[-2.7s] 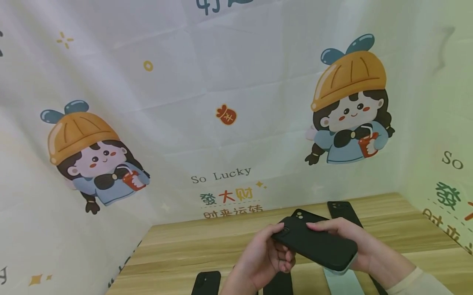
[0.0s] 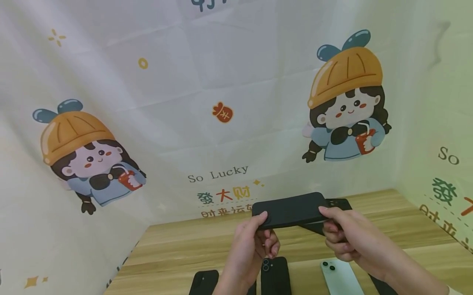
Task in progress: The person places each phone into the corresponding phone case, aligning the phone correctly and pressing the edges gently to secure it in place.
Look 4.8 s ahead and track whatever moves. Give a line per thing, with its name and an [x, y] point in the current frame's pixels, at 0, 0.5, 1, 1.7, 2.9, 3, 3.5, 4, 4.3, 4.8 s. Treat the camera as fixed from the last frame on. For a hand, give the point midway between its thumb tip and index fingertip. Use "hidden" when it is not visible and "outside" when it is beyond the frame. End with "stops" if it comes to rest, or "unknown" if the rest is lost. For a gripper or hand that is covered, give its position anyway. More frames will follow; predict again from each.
phone in a black case: [290, 211] [289, 211] [290, 212] [290, 211] [293, 209] [292, 210] [281, 223] [296, 257] [303, 274] [286, 260]
left hand: [259, 218] [259, 218] [259, 218] [259, 219] [258, 219] [256, 218] [244, 212] [256, 227] [276, 240] [275, 219]
right hand: [315, 214] [315, 215] [318, 215] [320, 216] [321, 216] [320, 217] [319, 221] [309, 225] [302, 236] [303, 224]

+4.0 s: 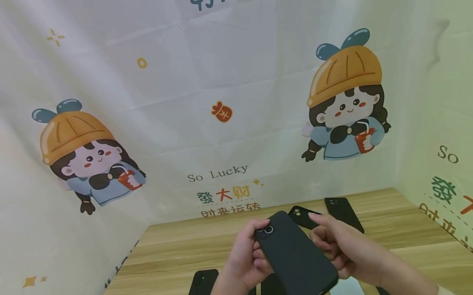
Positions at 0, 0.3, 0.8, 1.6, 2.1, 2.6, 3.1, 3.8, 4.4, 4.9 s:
phone in a black case: [296, 256] [302, 273] [286, 259] [293, 206] [291, 206] [290, 206] [292, 205] stops
left hand: [255, 226] [276, 239] [274, 218] [255, 211] [254, 212] [253, 213] [256, 215] [258, 217] stops
right hand: [308, 224] [301, 235] [302, 223] [307, 203] [305, 205] [305, 205] [306, 206] stops

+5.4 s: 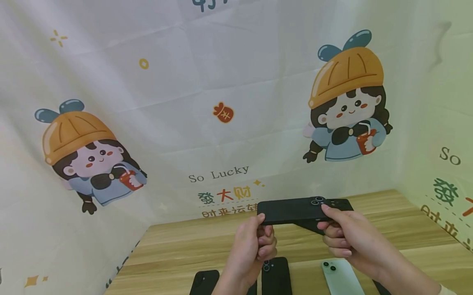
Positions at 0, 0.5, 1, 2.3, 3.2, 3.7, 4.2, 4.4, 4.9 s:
phone in a black case: [293, 211] [292, 210] [294, 208] [309, 254] [303, 237] [301, 238] [303, 257] [308, 269] [307, 276]
left hand: [259, 219] [257, 217] [259, 217] [288, 236] [281, 223] [281, 225] [273, 233] [268, 230] [267, 229]
right hand: [308, 211] [310, 209] [314, 205] [317, 212] [302, 229] [301, 228] [303, 248] [305, 261] [306, 271]

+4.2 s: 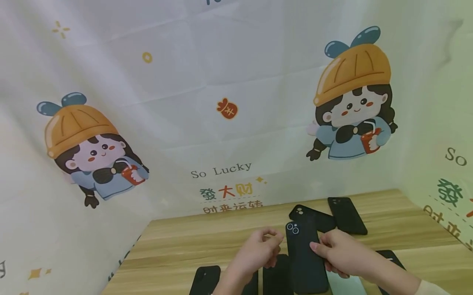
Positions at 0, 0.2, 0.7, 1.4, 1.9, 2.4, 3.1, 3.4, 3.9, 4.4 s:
phone in a black case: [305, 255] [309, 266] [309, 274] [315, 275] stops
mint green phone: [346, 284] [346, 284] [346, 284] [346, 284] [338, 272] [340, 272] [351, 270] [346, 260] [321, 255] [315, 259]
left hand: [276, 231] [270, 227] [270, 226] [273, 228] [279, 232] [281, 234] [281, 237] [284, 239] [294, 232] [289, 235]
right hand: [305, 246] [307, 258] [306, 268] [319, 266] [327, 282] [323, 277] [333, 251] [326, 239] [303, 232] [297, 237]

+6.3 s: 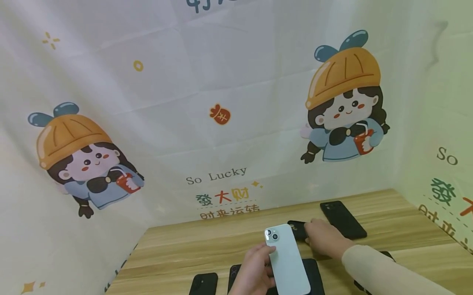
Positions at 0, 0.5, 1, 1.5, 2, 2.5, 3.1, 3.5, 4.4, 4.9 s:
mint green phone: [287, 260] [283, 257] [281, 253] [281, 255] [292, 245] [291, 247] [292, 249] [293, 252] [300, 256] [316, 260]
black phone case: [303, 230] [304, 219] [311, 216] [297, 233] [293, 244] [291, 247] [292, 248] [293, 251] [300, 255] [316, 259]
left hand: [267, 237] [266, 234] [261, 229] [264, 223] [271, 227] [271, 229] [273, 230] [275, 232] [282, 236] [282, 238]
right hand: [297, 232] [298, 214] [305, 201] [295, 214] [290, 225] [288, 229] [289, 232] [289, 235] [297, 237] [297, 233]

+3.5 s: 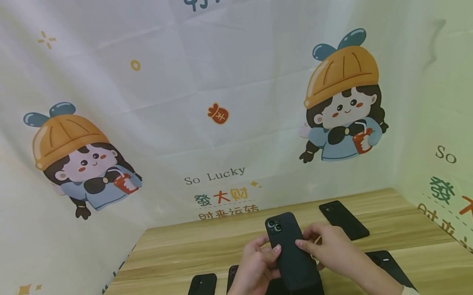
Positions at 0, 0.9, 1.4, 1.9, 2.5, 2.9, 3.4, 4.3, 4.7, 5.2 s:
mint green phone: [292, 252] [299, 256] [315, 260] [324, 258] [289, 222] [284, 218] [285, 218] [277, 222] [275, 231] [277, 255]
black phone case: [292, 251] [299, 255] [315, 259] [324, 257] [287, 218] [284, 217] [285, 218] [277, 222] [275, 231] [277, 255]
left hand: [274, 232] [281, 236] [281, 238] [277, 248] [256, 227] [255, 227] [257, 228] [246, 223] [240, 214] [241, 225]

